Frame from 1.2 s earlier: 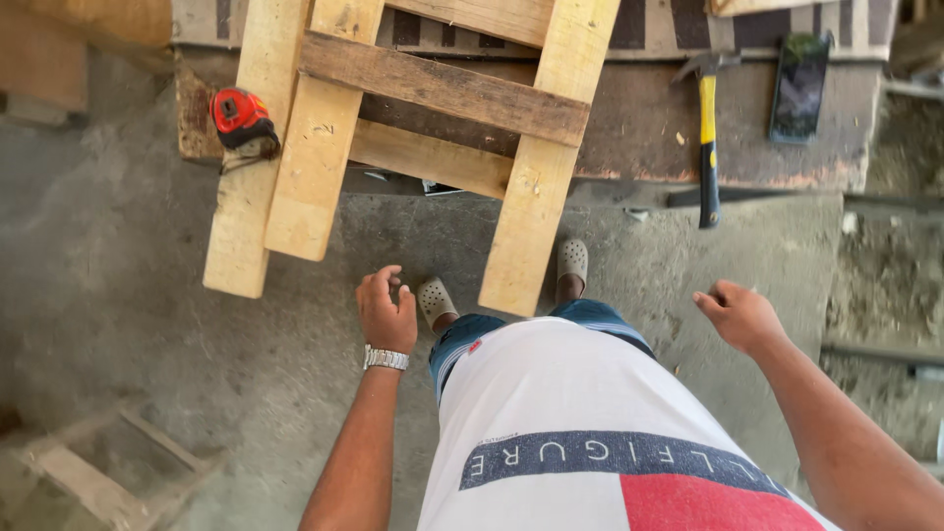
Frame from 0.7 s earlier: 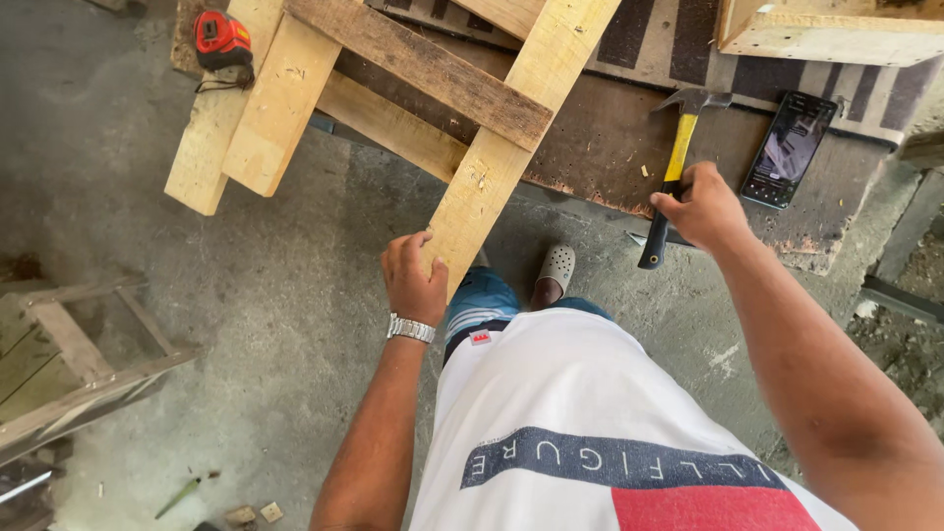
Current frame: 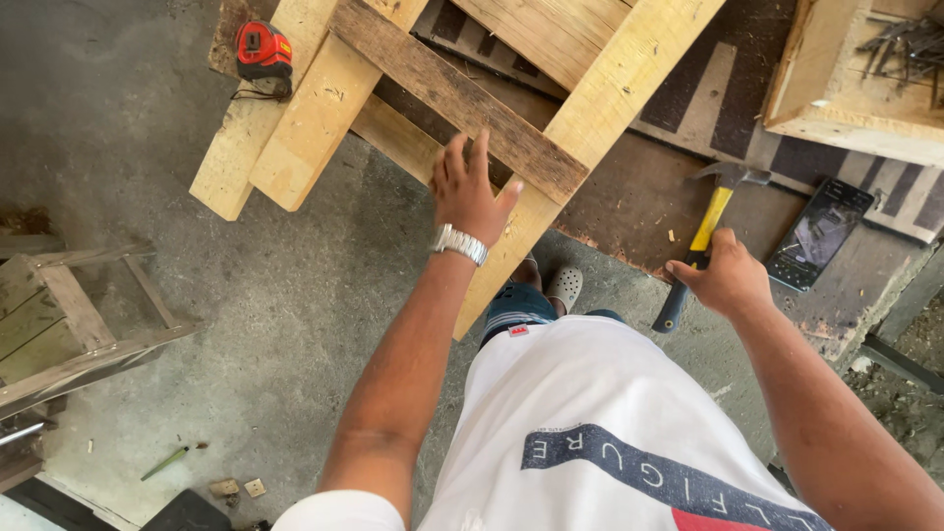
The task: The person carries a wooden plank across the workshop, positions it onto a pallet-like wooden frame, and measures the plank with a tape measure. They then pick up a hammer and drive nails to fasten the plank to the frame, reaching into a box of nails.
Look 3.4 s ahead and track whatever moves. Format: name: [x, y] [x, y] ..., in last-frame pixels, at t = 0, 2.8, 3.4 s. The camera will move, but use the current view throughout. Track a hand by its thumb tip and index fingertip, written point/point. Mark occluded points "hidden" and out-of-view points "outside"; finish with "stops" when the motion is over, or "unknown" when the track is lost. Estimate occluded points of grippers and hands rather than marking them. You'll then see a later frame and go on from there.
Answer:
yellow-handled claw hammer: [704, 236] [693, 214] [693, 214]
right hand: [670, 268]/[713, 253] [571, 214]/[593, 162] [580, 206]/[605, 148]

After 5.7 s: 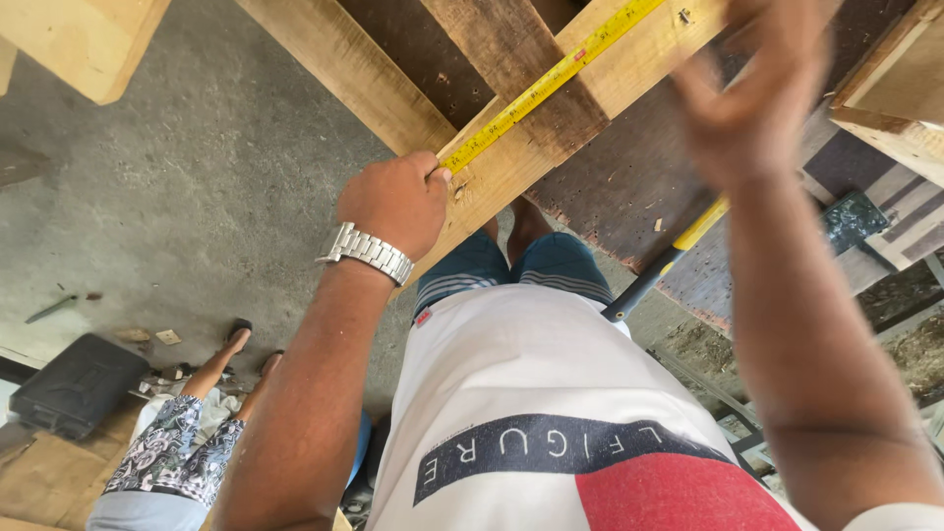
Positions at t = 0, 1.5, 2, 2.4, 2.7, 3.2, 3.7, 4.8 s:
dark brown wooden plank: [494, 30] [508, 57] [509, 54] [509, 53] [510, 54] [511, 52] [513, 51] [516, 41]
right hand: [617, 99]/[674, 45] [545, 150]/[584, 86] [549, 143]/[586, 80] [548, 145]/[585, 82] [550, 145]/[586, 82] [551, 143]/[587, 82] [551, 149]/[590, 75] [567, 153]/[603, 79]

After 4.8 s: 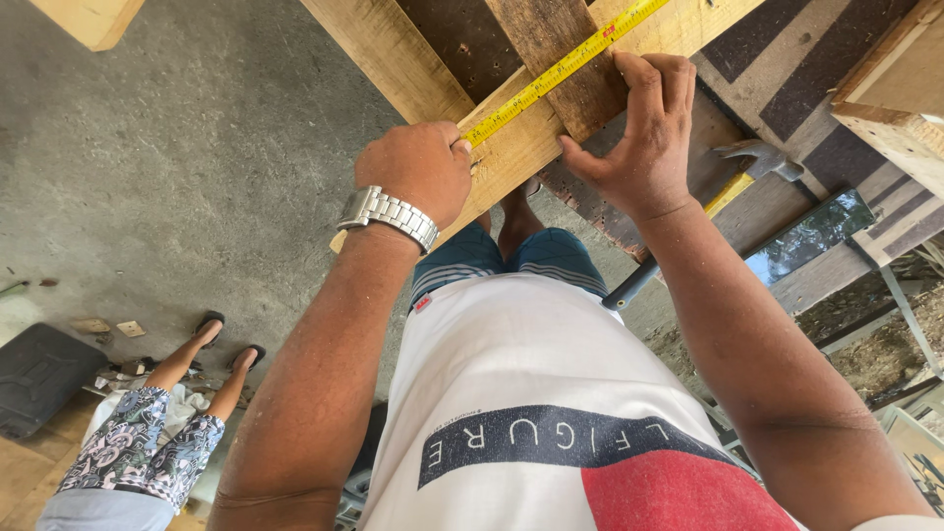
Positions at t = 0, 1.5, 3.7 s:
dark brown wooden plank: [534, 18] [539, 19] outside
left hand: [463, 148]/[450, 157] [465, 148]/[453, 157] [468, 125]/[468, 138]
right hand: [575, 141]/[620, 64] [573, 149]/[625, 56] outside

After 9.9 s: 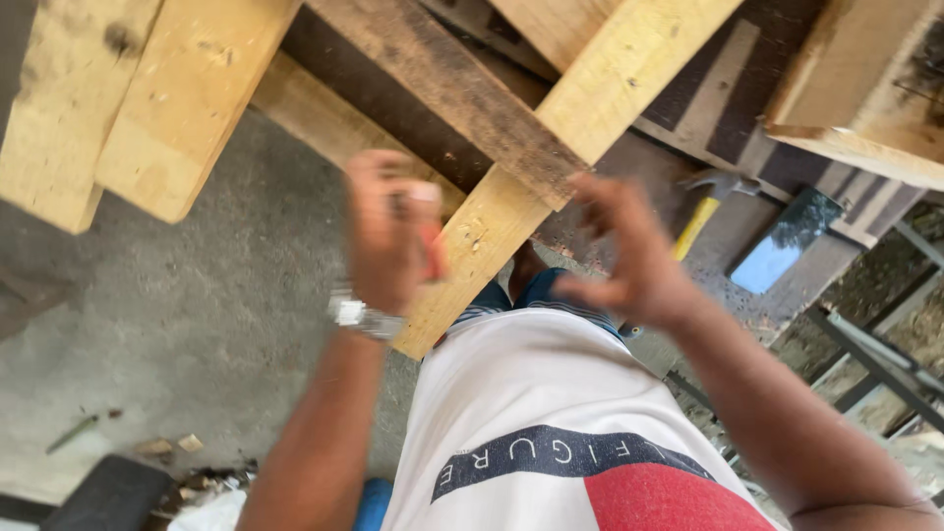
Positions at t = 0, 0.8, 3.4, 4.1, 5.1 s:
yellow-handled claw hammer: [690, 236] [690, 236] [741, 345] [580, 338] [526, 295]
red tape measure: [423, 236] [657, 145] stops
left hand: [414, 194]/[393, 167] [521, 190]/[515, 97] outside [462, 144]/[455, 136] unknown
right hand: [572, 261]/[595, 177] [620, 213]/[686, 147] [718, 353]/[707, 310] [567, 347]/[565, 305] [511, 302]/[537, 274]

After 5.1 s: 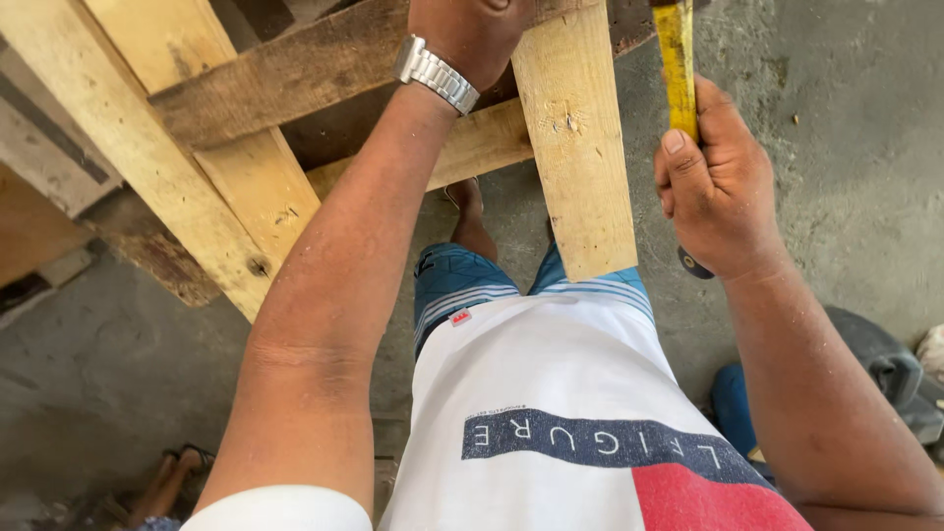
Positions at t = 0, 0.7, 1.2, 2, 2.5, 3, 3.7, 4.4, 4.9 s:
yellow-handled claw hammer: [680, 111] [712, 116] [646, 104] [640, 82] [731, 38] [691, 70] [434, 114] [282, 132] [298, 132]
right hand: [672, 134]/[672, 78] [676, 129]/[684, 115] [634, 118]/[640, 118] [631, 99]/[645, 112] [689, 85]/[693, 97] [659, 105]/[663, 115] [436, 157]/[445, 166] [272, 155]/[280, 141] [310, 154]/[323, 150]

